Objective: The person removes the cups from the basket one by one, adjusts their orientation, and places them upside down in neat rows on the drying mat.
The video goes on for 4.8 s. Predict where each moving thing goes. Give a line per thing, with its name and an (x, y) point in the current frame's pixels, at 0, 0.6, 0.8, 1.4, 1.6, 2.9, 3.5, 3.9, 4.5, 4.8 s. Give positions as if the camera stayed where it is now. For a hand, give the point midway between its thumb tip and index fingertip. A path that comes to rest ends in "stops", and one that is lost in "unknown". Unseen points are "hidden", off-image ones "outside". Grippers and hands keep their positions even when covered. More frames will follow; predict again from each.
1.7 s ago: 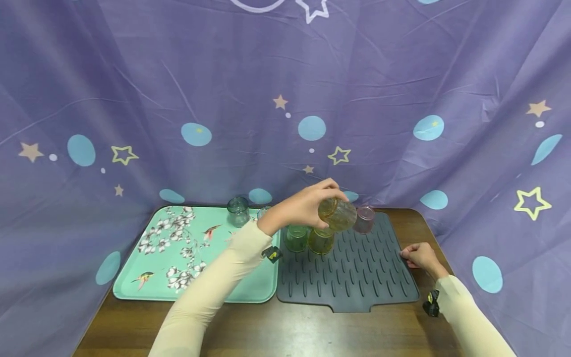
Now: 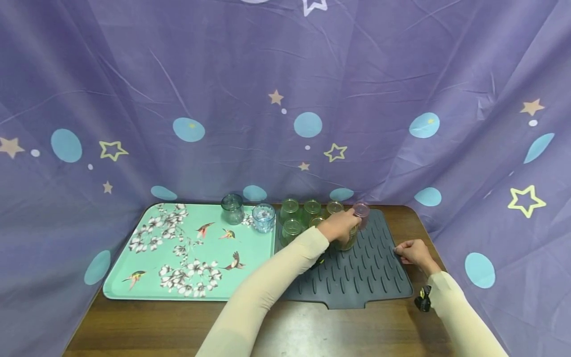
light blue glass cup: (263, 218) (263, 218) (263, 218) (263, 218) (263, 218) (263, 218) (263, 218) (263, 216) (264, 208) (268, 205)
left hand: (345, 235) (345, 231) (346, 230) (350, 206) (318, 185) (251, 213) (257, 216) (257, 212) (259, 205) (262, 197)

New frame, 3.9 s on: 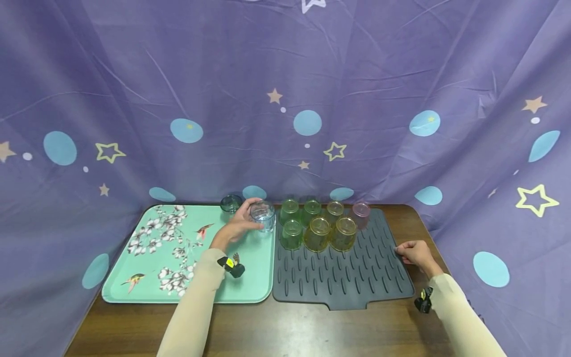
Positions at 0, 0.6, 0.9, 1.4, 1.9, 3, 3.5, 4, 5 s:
light blue glass cup: (262, 217) (262, 209) (266, 205) (282, 205) (300, 209) (370, 215) hidden hidden hidden
left hand: (256, 213) (259, 206) (261, 198) (282, 203) (298, 206) (371, 218) (377, 232) (377, 233) (376, 238)

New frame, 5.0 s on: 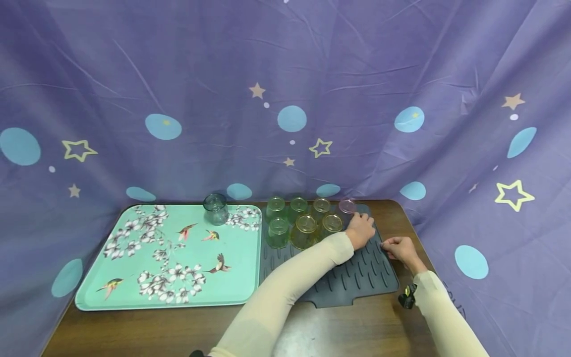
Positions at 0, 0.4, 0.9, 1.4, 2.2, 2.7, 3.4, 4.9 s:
dark gray glass cup: (216, 209) (216, 209) (216, 209) (216, 209) (216, 209) (215, 209) (215, 212) (224, 173)
left hand: (362, 234) (364, 233) (338, 208) (259, 170) (205, 200) (209, 209) (209, 209) (212, 173)

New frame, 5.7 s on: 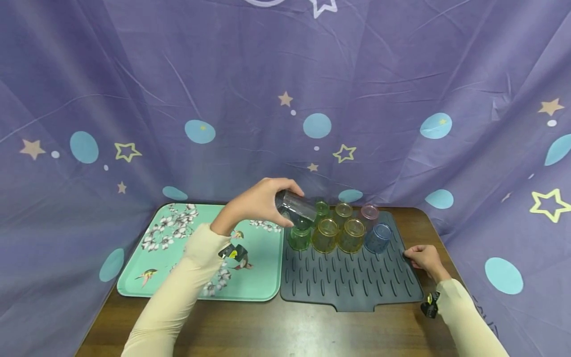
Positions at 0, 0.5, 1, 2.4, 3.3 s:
dark gray glass cup: (295, 209) (306, 224) (309, 242) (304, 262) (304, 263)
left hand: (292, 212) (300, 228) (302, 245) (299, 262) (299, 263)

